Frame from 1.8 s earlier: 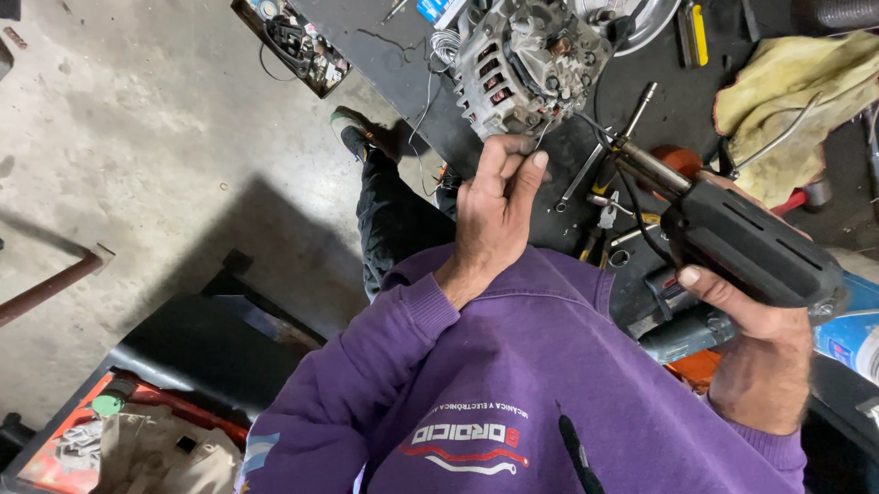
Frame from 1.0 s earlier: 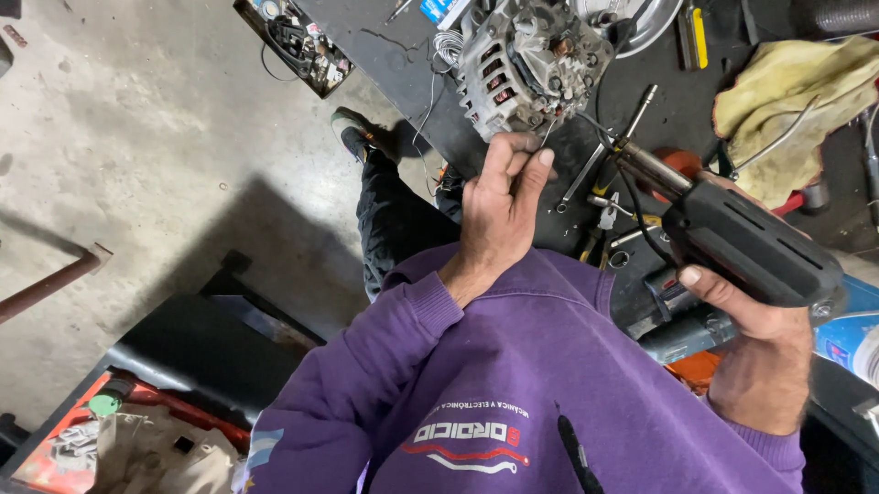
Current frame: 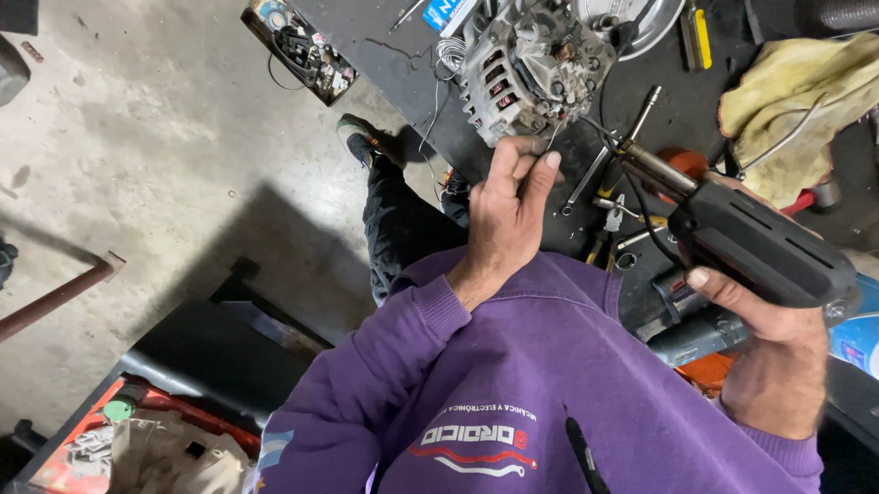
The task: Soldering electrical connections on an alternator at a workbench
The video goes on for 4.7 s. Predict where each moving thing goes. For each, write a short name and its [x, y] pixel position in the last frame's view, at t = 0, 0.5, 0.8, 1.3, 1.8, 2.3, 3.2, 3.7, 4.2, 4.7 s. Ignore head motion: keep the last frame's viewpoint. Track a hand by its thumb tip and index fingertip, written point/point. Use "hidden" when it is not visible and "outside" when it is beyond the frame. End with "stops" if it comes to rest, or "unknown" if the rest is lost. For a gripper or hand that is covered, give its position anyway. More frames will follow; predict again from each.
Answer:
black soldering gun: [751, 237] [749, 238] [749, 239] [752, 237] [732, 242] [716, 252] [704, 258] [717, 233] stops
solder wire: [549, 143] [550, 145] [537, 145] [541, 189] [538, 200] [554, 171] [545, 175] [514, 160] [518, 143] [528, 131]
left hand: [551, 161]/[542, 153] [551, 161]/[543, 153] [537, 166]/[531, 160] [530, 204]/[527, 207] [534, 211]/[527, 209] [553, 181]/[547, 181] [540, 187]/[533, 186] [508, 175]/[505, 169] [509, 161]/[509, 155] [525, 146]/[524, 136]
right hand: [694, 276]/[717, 186] [696, 279]/[718, 183] [697, 276]/[718, 186] [697, 277]/[719, 188] [692, 271]/[702, 182] [693, 279]/[684, 183] [697, 260]/[664, 200] [672, 278]/[685, 179] [681, 284]/[703, 180] [682, 281]/[702, 180]

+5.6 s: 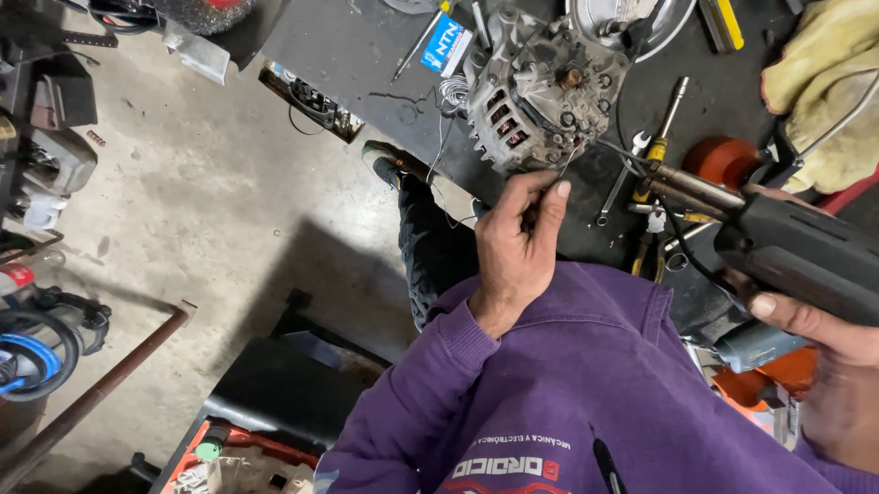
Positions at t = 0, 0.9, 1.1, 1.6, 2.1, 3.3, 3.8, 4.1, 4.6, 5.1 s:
solder wire: [563, 172] [569, 172] [570, 172] [568, 170] [570, 173] [570, 174] [570, 171] [577, 173] [569, 171] [554, 188]
left hand: [561, 192]/[558, 180] [568, 193]/[565, 182] [569, 192]/[566, 183] [567, 193]/[564, 183] [568, 193]/[565, 184] [568, 190]/[568, 180] [570, 189]/[570, 180] [577, 191]/[574, 180] [569, 192]/[566, 181] [553, 210]/[551, 199]

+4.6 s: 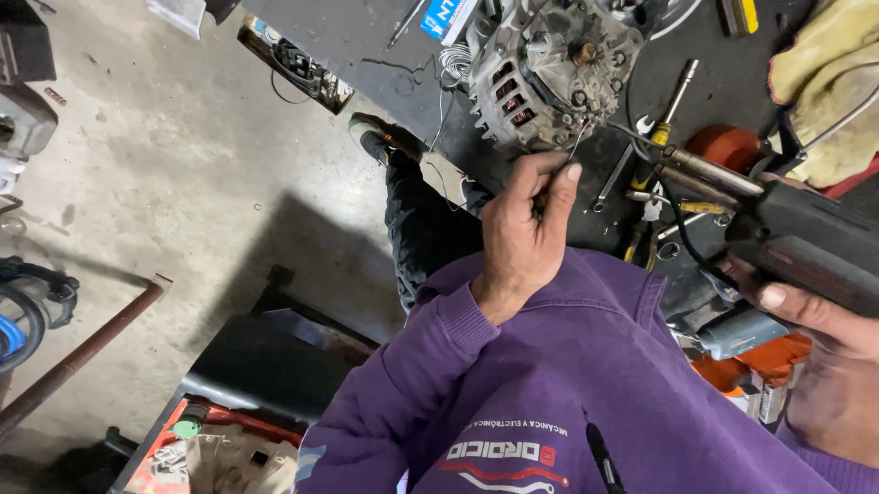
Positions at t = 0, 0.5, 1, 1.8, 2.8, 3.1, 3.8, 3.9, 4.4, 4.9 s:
black soldering gun: [802, 236] [799, 238] [813, 243] [839, 244] [835, 245] [839, 249] [834, 242] stops
solder wire: [573, 154] [558, 171] [555, 191] [533, 212] [549, 204] [552, 202] stops
left hand: [573, 176]/[569, 164] [555, 194]/[553, 182] [541, 235]/[538, 200] [535, 235]/[531, 217] [552, 225]/[545, 214] [554, 225]/[547, 210] stops
right hand: [762, 298]/[775, 181] [757, 293]/[741, 268] [766, 298]/[771, 196] [781, 297]/[770, 200] [777, 299]/[767, 191] [780, 305]/[767, 185] [774, 295]/[760, 226] [775, 297]/[764, 199] stops

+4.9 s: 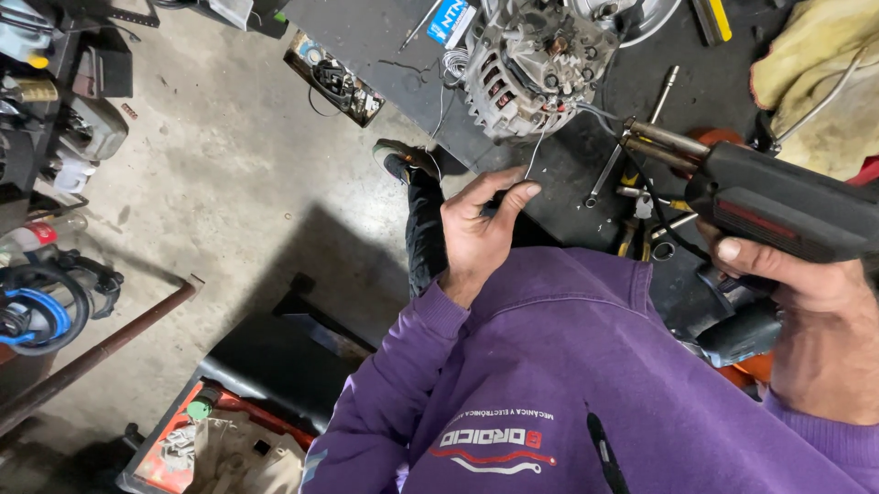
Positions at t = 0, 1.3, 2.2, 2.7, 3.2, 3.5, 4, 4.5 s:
black soldering gun: [773, 199] [768, 204] [762, 212] [760, 211] [762, 207] [761, 210] [749, 216] [747, 214]
left hand: [533, 187]/[525, 174] [534, 186]/[526, 173] [540, 176]/[533, 162] [545, 178]/[540, 165] [546, 177]/[540, 164] [549, 178]/[541, 163] [541, 179]/[533, 164] [543, 179]/[533, 164]
right hand: [721, 252]/[717, 161] [716, 259]/[718, 157] [702, 269]/[720, 167] [704, 265]/[729, 158] [711, 261]/[727, 157] [710, 264]/[719, 166] [703, 265]/[699, 207] [701, 264]/[690, 222]

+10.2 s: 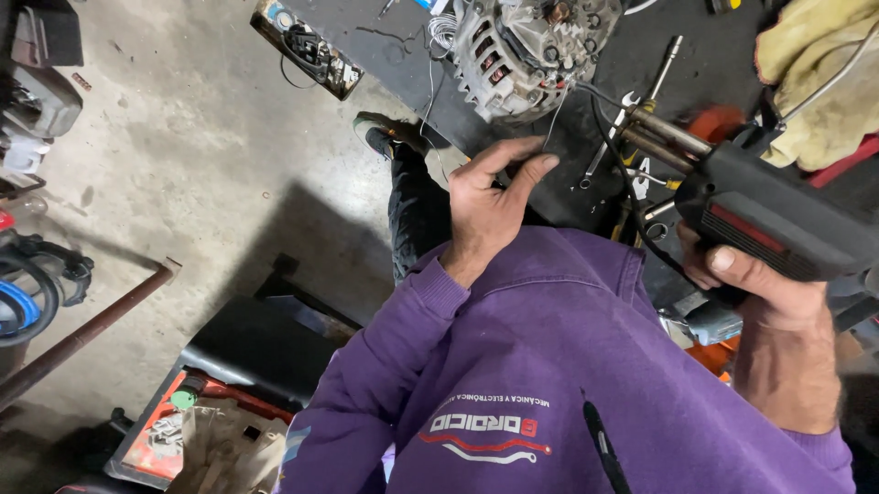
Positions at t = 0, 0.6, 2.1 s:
solder wire: [547, 139] [548, 137] [544, 168]
left hand: [550, 160]/[543, 145] [553, 159]/[546, 142] [544, 184]/[538, 175]

